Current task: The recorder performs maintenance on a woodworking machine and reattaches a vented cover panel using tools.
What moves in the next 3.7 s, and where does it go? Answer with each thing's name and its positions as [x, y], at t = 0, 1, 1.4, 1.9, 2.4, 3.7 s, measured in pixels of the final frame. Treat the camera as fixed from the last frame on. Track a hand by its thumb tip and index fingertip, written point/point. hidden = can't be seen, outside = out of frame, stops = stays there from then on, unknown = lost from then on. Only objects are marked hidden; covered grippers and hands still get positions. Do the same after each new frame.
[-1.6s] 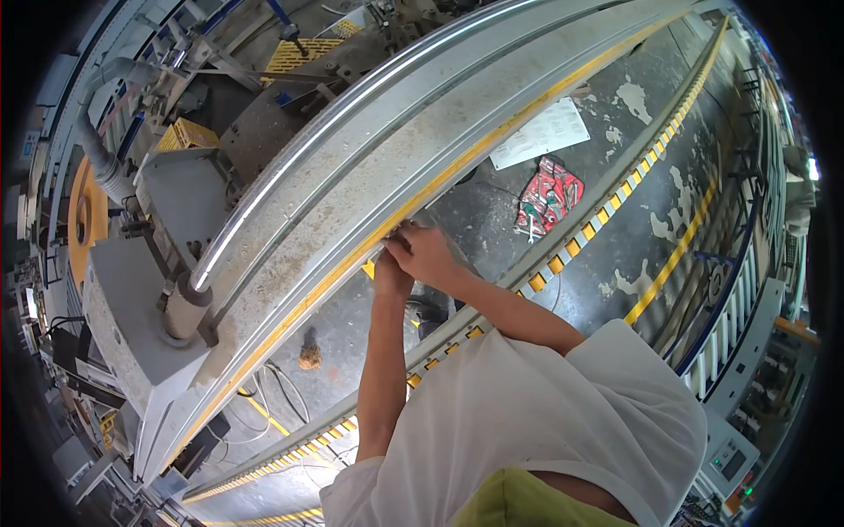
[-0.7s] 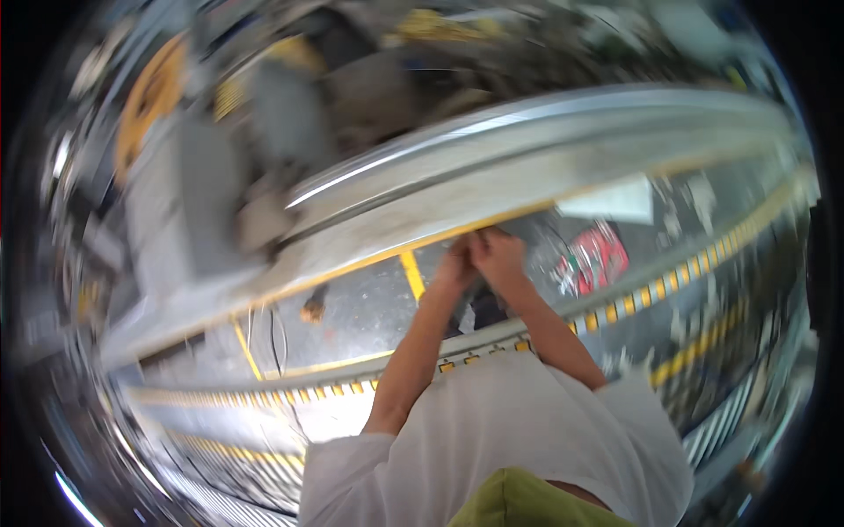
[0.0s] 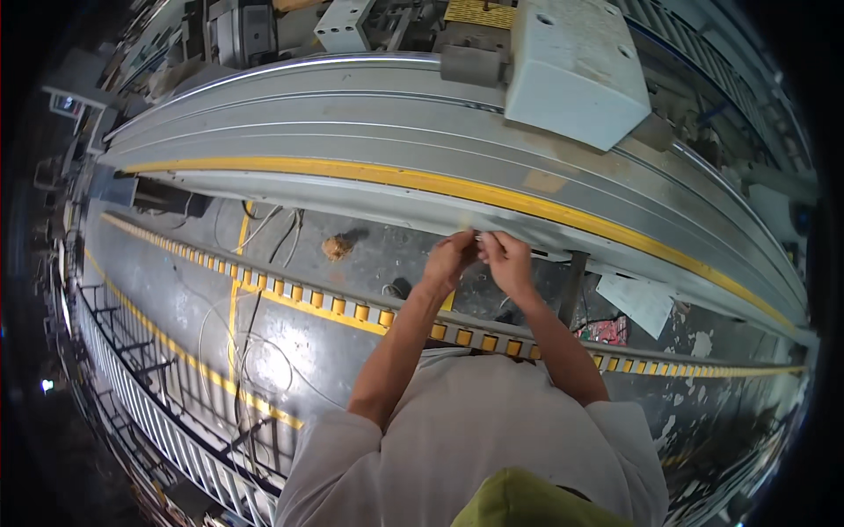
small metal hex key: [477, 237] [411, 201] [389, 190] [369, 182] [372, 180] [381, 183]
left hand: [470, 230]/[481, 233] [379, 187]/[389, 184] [382, 179]/[385, 183] [357, 171]/[359, 173] [371, 180]/[377, 185] [369, 177]/[379, 186]
right hand: [487, 236]/[483, 237] [364, 185]/[372, 187] [389, 190]/[397, 197] [379, 181]/[376, 183] [375, 176]/[370, 185] [393, 178]/[384, 180]

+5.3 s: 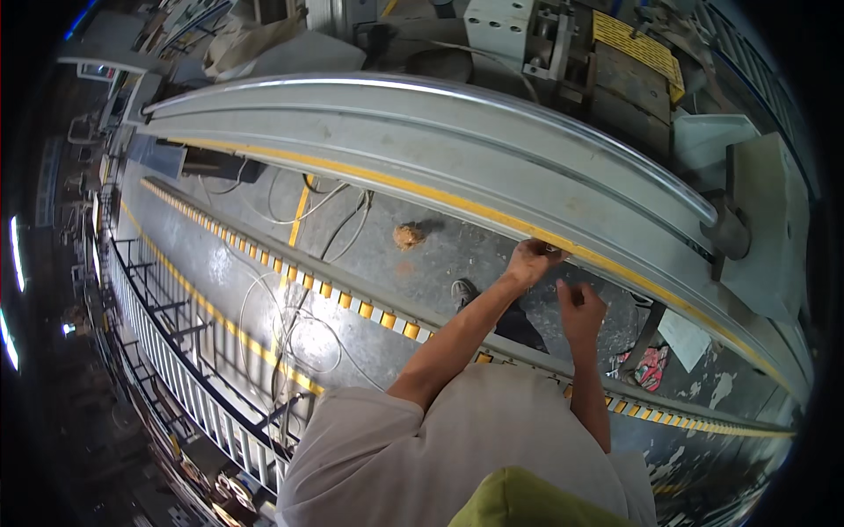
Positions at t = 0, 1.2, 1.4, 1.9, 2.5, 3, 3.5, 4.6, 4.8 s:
small metal hex key: hidden [579, 311] [560, 278] [528, 264] [321, 199] [299, 172] [299, 167] [295, 161] [295, 161]
left hand: [565, 252]/[559, 246] [551, 261]/[545, 264] [540, 260]/[534, 257] [504, 269]/[504, 261] [301, 193]/[314, 200] [294, 167]/[300, 169] [292, 160]/[302, 164] [303, 163]/[311, 164] [302, 161]/[311, 163]
right hand: [562, 284]/[571, 295] [570, 307]/[580, 317] [557, 280]/[562, 283] [523, 259]/[529, 255] [321, 194]/[325, 196] [301, 166]/[302, 166] [302, 163]/[305, 167] [296, 159]/[301, 161] [297, 159]/[302, 159]

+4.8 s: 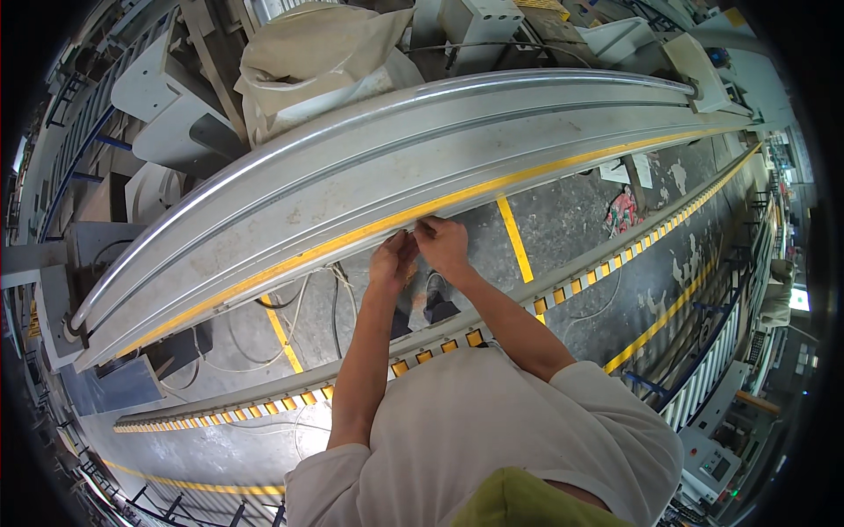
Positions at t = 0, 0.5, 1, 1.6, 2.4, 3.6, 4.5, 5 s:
small metal hex key: [413, 229] [409, 227] [418, 223] [429, 218] [413, 227] hidden hidden hidden
left hand: [400, 232]/[408, 228] [393, 232]/[401, 227] [434, 223]/[430, 223] [410, 248]/[406, 246] [384, 268]/[384, 271] [256, 402]/[253, 399] [313, 392]/[287, 385] [317, 341]/[297, 339]
right hand: [420, 224]/[419, 223] [415, 221]/[417, 219] [430, 219]/[424, 221] [436, 211]/[428, 220] [408, 225]/[405, 238] [602, 333]/[602, 327] [437, 283]/[440, 281] [414, 236]/[415, 238]

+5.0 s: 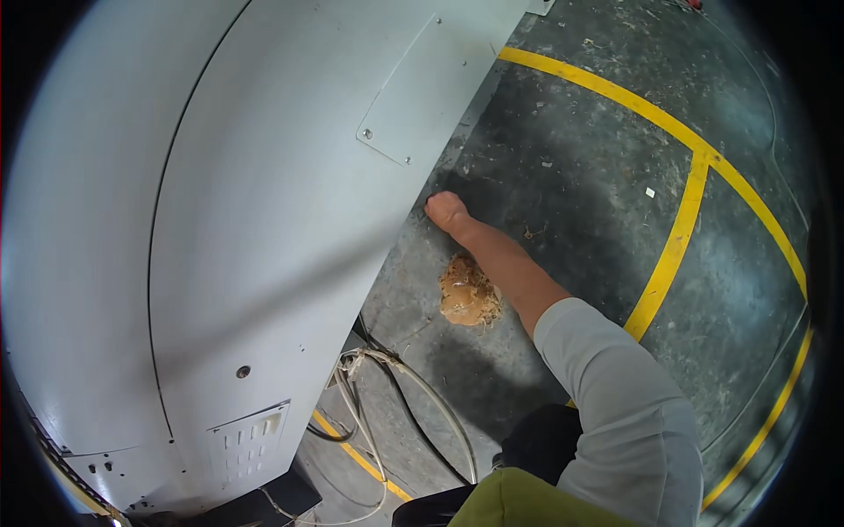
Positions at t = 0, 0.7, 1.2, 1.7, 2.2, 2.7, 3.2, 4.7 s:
right hand: [427, 209]/[435, 212] [605, 340]/[605, 320] unknown

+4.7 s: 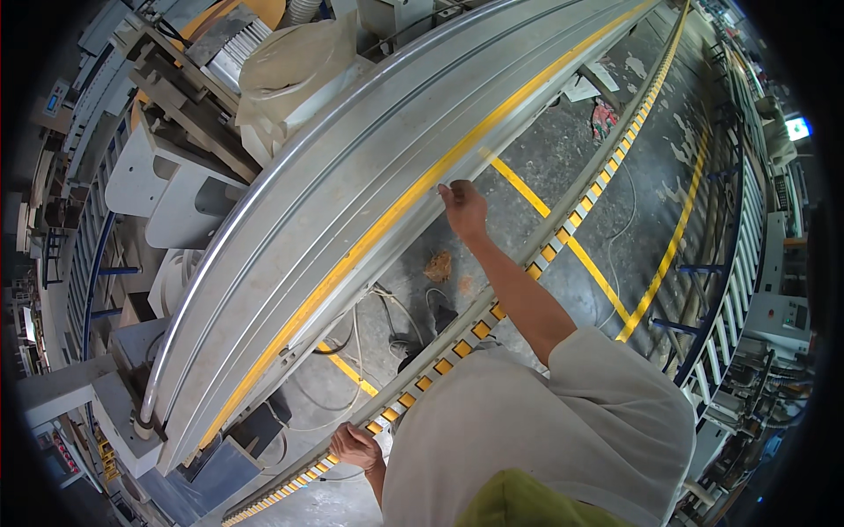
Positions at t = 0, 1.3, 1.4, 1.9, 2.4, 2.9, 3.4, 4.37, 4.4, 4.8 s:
small metal hex key: [442, 187] [323, 366] [315, 378] [286, 403] [281, 382] [276, 384] [274, 386] [281, 383] [281, 383] [275, 392]
left hand: [350, 426]/[350, 426] [312, 430]/[311, 426] [299, 413]/[300, 405] [273, 398]/[278, 394] [275, 385]/[281, 380] [271, 385]/[276, 381] [272, 381]/[276, 378] [271, 383]/[274, 380] [271, 384]/[274, 380] [274, 377]/[269, 367]
right hand: [449, 186]/[455, 187] [345, 330]/[354, 338] [311, 370]/[318, 378] [290, 403]/[293, 402] [283, 387]/[289, 383] [277, 388]/[287, 390] [275, 392]/[283, 390] [284, 381]/[284, 385] [283, 383]/[283, 386] [276, 396]/[283, 391]

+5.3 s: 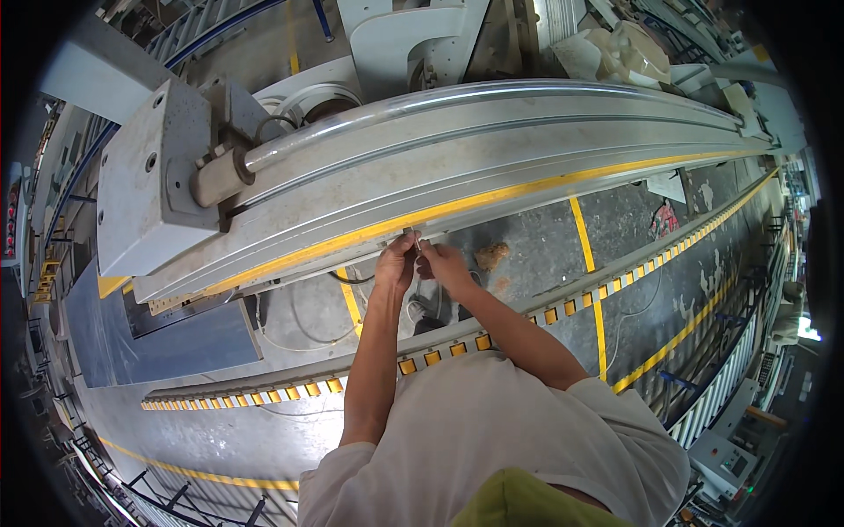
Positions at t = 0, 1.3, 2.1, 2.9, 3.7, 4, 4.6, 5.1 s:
small metal hex key: [418, 241] [494, 256] [714, 340] [737, 342] [750, 314] [748, 292] [724, 253] [683, 237]
left hand: [412, 237]/[417, 233] [468, 250]/[468, 254] [712, 345]/[709, 340] [751, 287]/[752, 281] [757, 273]/[754, 269] [752, 256]/[749, 253] [723, 231]/[720, 231] [675, 226]/[673, 224]
right hand: [423, 245]/[417, 256] [501, 266]/[499, 273] [713, 353]/[719, 344] [738, 341]/[736, 340] [750, 314]/[749, 312] [749, 292]/[748, 292] [725, 252]/[724, 255] [684, 238]/[683, 239]

